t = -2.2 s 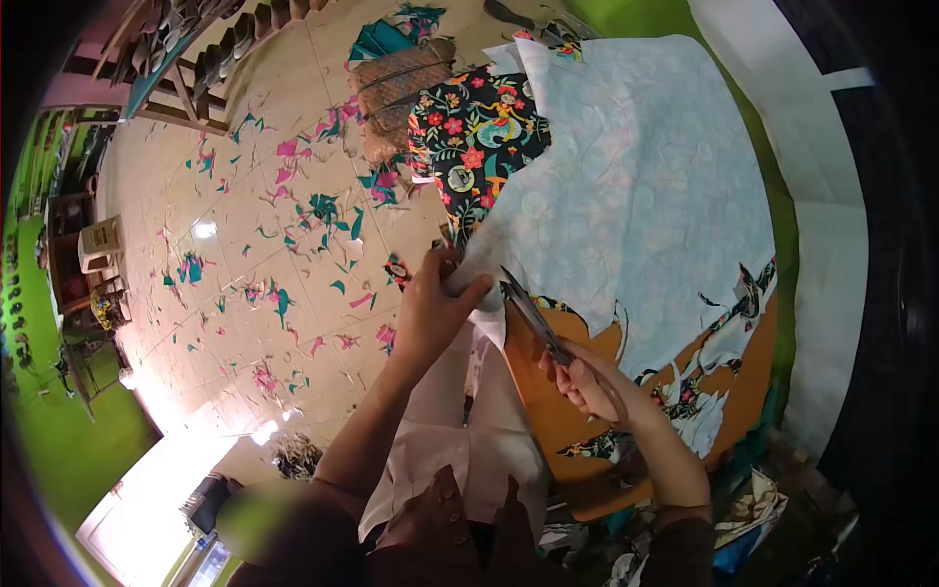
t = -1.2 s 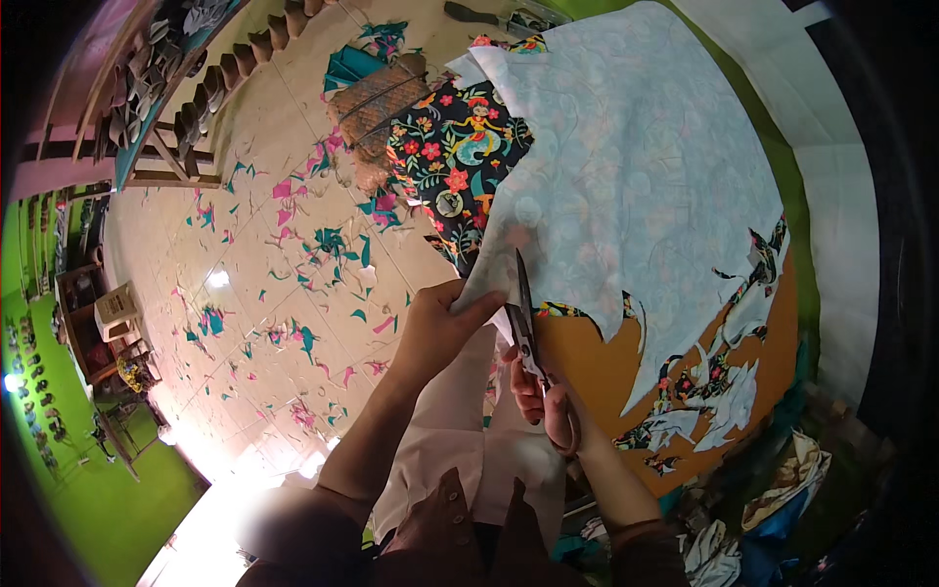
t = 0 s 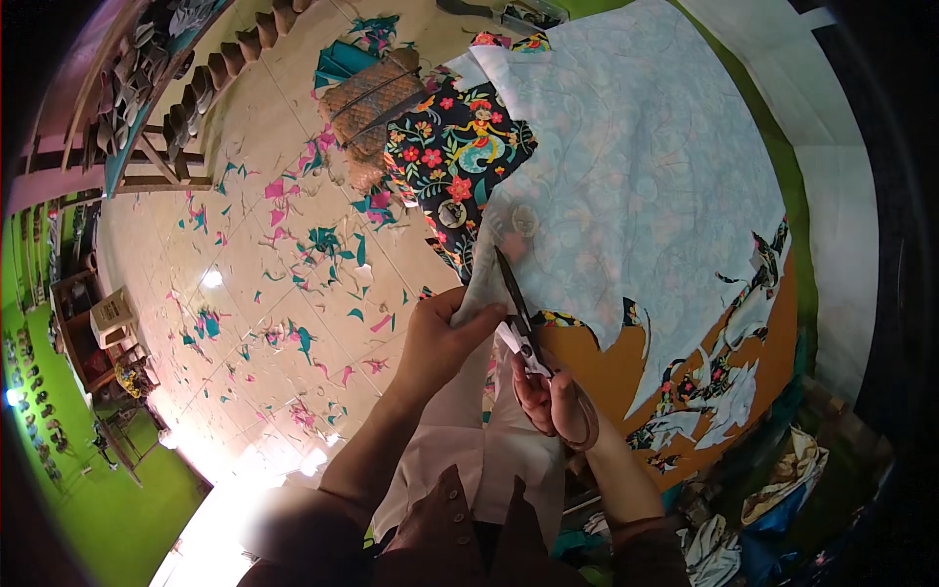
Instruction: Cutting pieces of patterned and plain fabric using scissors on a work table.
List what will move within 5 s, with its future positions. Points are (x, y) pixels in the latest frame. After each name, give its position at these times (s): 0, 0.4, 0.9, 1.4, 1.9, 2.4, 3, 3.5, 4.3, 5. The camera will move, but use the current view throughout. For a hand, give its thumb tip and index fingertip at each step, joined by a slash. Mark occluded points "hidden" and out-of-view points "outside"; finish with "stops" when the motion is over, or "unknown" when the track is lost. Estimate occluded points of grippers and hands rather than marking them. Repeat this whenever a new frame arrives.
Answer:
large metal scissors: (531, 349) (529, 334) (531, 317) (526, 304) (589, 324) (778, 423) (820, 441) (761, 378) (811, 375) (802, 383)
large floral fabric sheet with pale backing: (613, 188) (608, 186) (605, 185) (608, 189) (702, 190) (702, 190) (743, 169) outside hidden hidden
small floral fabric piece with pale backing: hidden hidden hidden hidden (527, 372) (718, 474) (766, 443) (680, 378) (753, 336) (772, 343)
left hand: (497, 309)/(493, 313) (496, 313)/(491, 316) (495, 316)/(491, 316) (489, 334)/(483, 332) (514, 397)/(498, 392) (800, 466)/(721, 487) (746, 317)/(725, 277) (640, 222)/(630, 170) (759, 316)/(740, 297) (798, 296)/(781, 304)
right hand: (565, 370)/(506, 355) (567, 361)/(515, 364) (567, 331)/(510, 315) (553, 311)/(528, 337) (565, 333)/(553, 316) (719, 466)/(747, 420) (800, 445)/(811, 426) (745, 368)/(752, 361) (791, 379)/(814, 339) (786, 382)/(796, 361)

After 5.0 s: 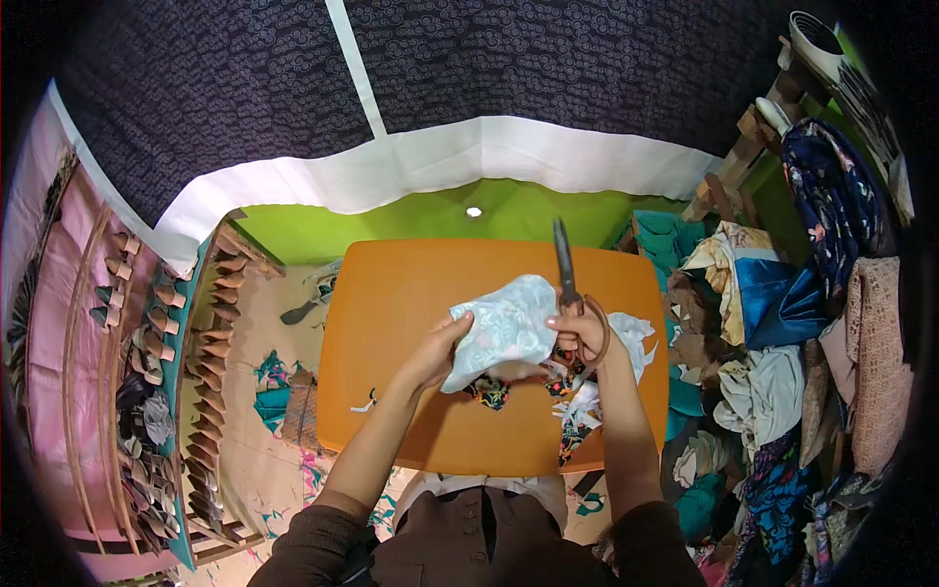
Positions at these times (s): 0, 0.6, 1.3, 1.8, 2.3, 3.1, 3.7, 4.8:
large metal scissors: (569, 296) (555, 321) (570, 319) (572, 325) (559, 301) (563, 301) (553, 402) (540, 407)
small floral fabric piece with pale backing: (505, 332) (479, 344) (492, 354) (483, 348) (500, 354) (498, 355) (482, 347) (489, 376)
left hand: (469, 312)/(487, 313) (438, 307)/(469, 306) (462, 344)/(482, 332) (453, 343)/(476, 328) (480, 344)/(470, 326) (500, 355)/(503, 345) (460, 310)/(474, 295) (510, 376)/(486, 336)
right hand: (551, 319)/(550, 300) (536, 359)/(528, 329) (545, 353)/(543, 319) (546, 351)/(545, 323) (539, 339)/(538, 307) (538, 338)/(535, 302) (550, 405)/(535, 412) (576, 424)/(527, 419)

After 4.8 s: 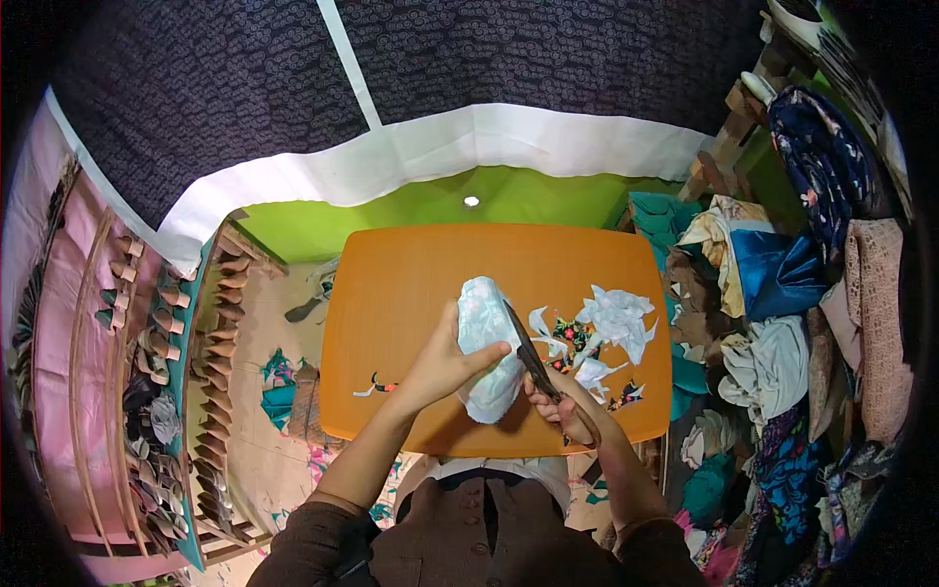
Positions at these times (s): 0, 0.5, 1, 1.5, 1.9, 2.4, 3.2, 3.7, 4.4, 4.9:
large metal scissors: (538, 374) (540, 377) (542, 374) (552, 373) (539, 369) (545, 366) (547, 367) (554, 370) (562, 378) (556, 379)
small floral fabric piece with pale backing: (487, 346) (491, 346) (495, 353) (503, 327) (479, 335) (487, 323) (492, 315) (496, 312) (507, 315) (510, 318)
left hand: (508, 345)/(483, 308) (507, 349)/(486, 298) (511, 365)/(498, 312) (501, 338)/(475, 298) (507, 372)/(527, 378) (495, 337)/(516, 336) (527, 343)/(492, 315) (523, 349)/(495, 307) (526, 357)/(504, 306) (525, 365)/(507, 313)
right hand: (574, 387)/(527, 391) (541, 390)/(529, 399) (580, 395)/(530, 391) (578, 398)/(541, 393) (562, 382)/(528, 392) (568, 376)/(534, 389) (566, 382)/(534, 381) (555, 385)/(543, 391) (557, 398)/(558, 394) (557, 393)/(553, 398)

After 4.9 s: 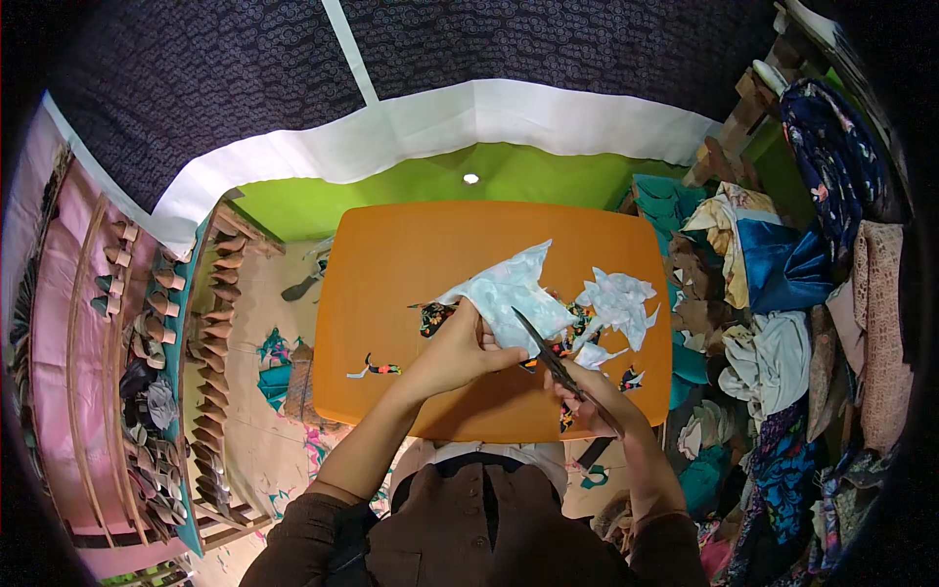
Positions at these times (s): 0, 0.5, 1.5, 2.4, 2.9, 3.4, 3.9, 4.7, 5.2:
large metal scissors: (555, 365) (551, 364) (550, 370) (545, 383) (539, 374) stops
small floral fabric piece with pale backing: (508, 301) (504, 298) (472, 301) (495, 306) (499, 317) (501, 317) (501, 320) stops
left hand: (523, 351)/(504, 295) (516, 351)/(503, 299) (479, 309)/(442, 284) (503, 320)/(443, 256) (510, 341)/(448, 267) (513, 353)/(455, 261) (505, 329)/(459, 270) (505, 341)/(457, 277) (511, 344)/(461, 280)
right hand: (555, 380)/(551, 385) (553, 368)/(550, 380) (579, 366)/(540, 390) (571, 396)/(535, 401) (567, 396)/(526, 384) (571, 397)/(525, 389) (546, 388)/(526, 388) (546, 401)/(523, 391) (567, 385)/(518, 390)

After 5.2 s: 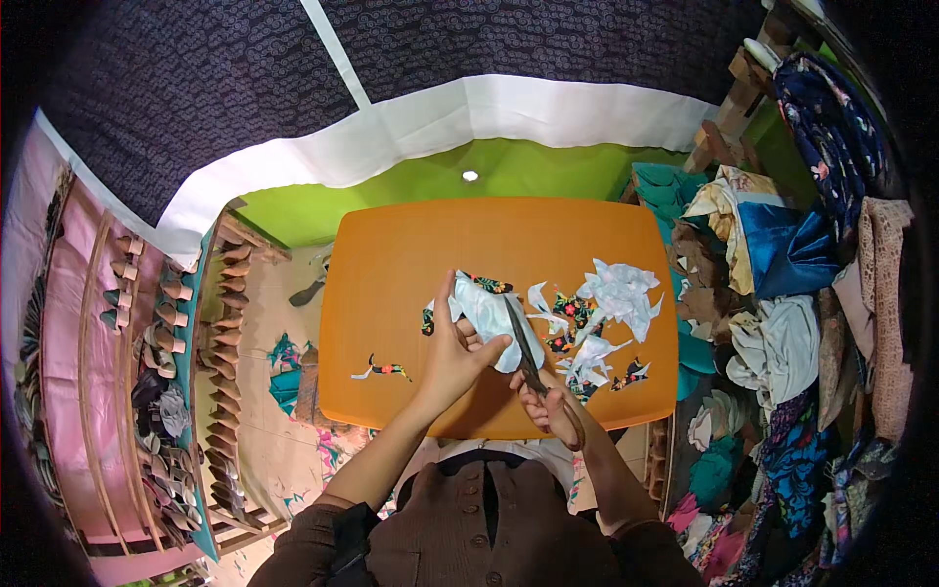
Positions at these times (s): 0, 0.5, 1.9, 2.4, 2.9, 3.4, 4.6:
right hand: (562, 379)/(516, 386) (556, 384)/(514, 384) (547, 380)/(510, 379) (506, 401)/(520, 390) (551, 385)/(509, 397) (545, 396)/(512, 386) (537, 396)/(507, 385)

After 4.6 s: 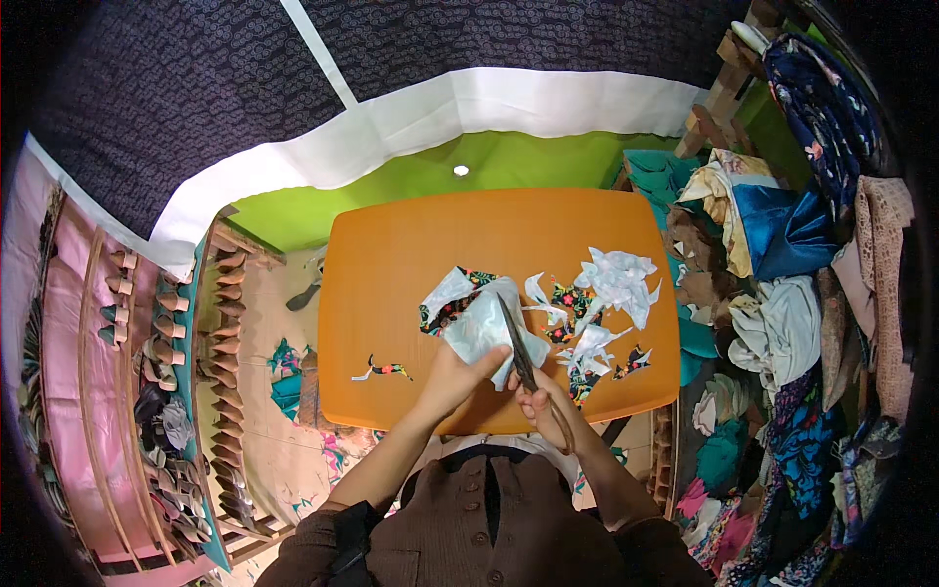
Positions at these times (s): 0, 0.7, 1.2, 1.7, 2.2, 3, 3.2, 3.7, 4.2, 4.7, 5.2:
large metal scissors: (525, 368) (526, 373) (531, 374) (522, 379) (527, 377) (530, 382) (527, 386) (519, 389) (523, 380) (518, 383) (594, 305)
left hand: (508, 347)/(500, 332) (484, 323)/(488, 330) (483, 327)/(477, 314) (497, 343)/(493, 336) (464, 315)/(482, 323) (487, 342)/(456, 308) (498, 347)/(459, 311) (490, 352)/(447, 318) (500, 348)/(461, 306) (473, 328)/(450, 292) (467, 304)/(472, 275)
right hand: (541, 390)/(509, 379) (530, 391)/(519, 383) (543, 395)/(521, 386) (551, 393)/(505, 394) (529, 399)/(522, 391) (544, 404)/(521, 387) (519, 416)/(522, 387) (496, 426)/(521, 383) (533, 395)/(509, 389) (550, 386)/(518, 404) (587, 317)/(573, 326)

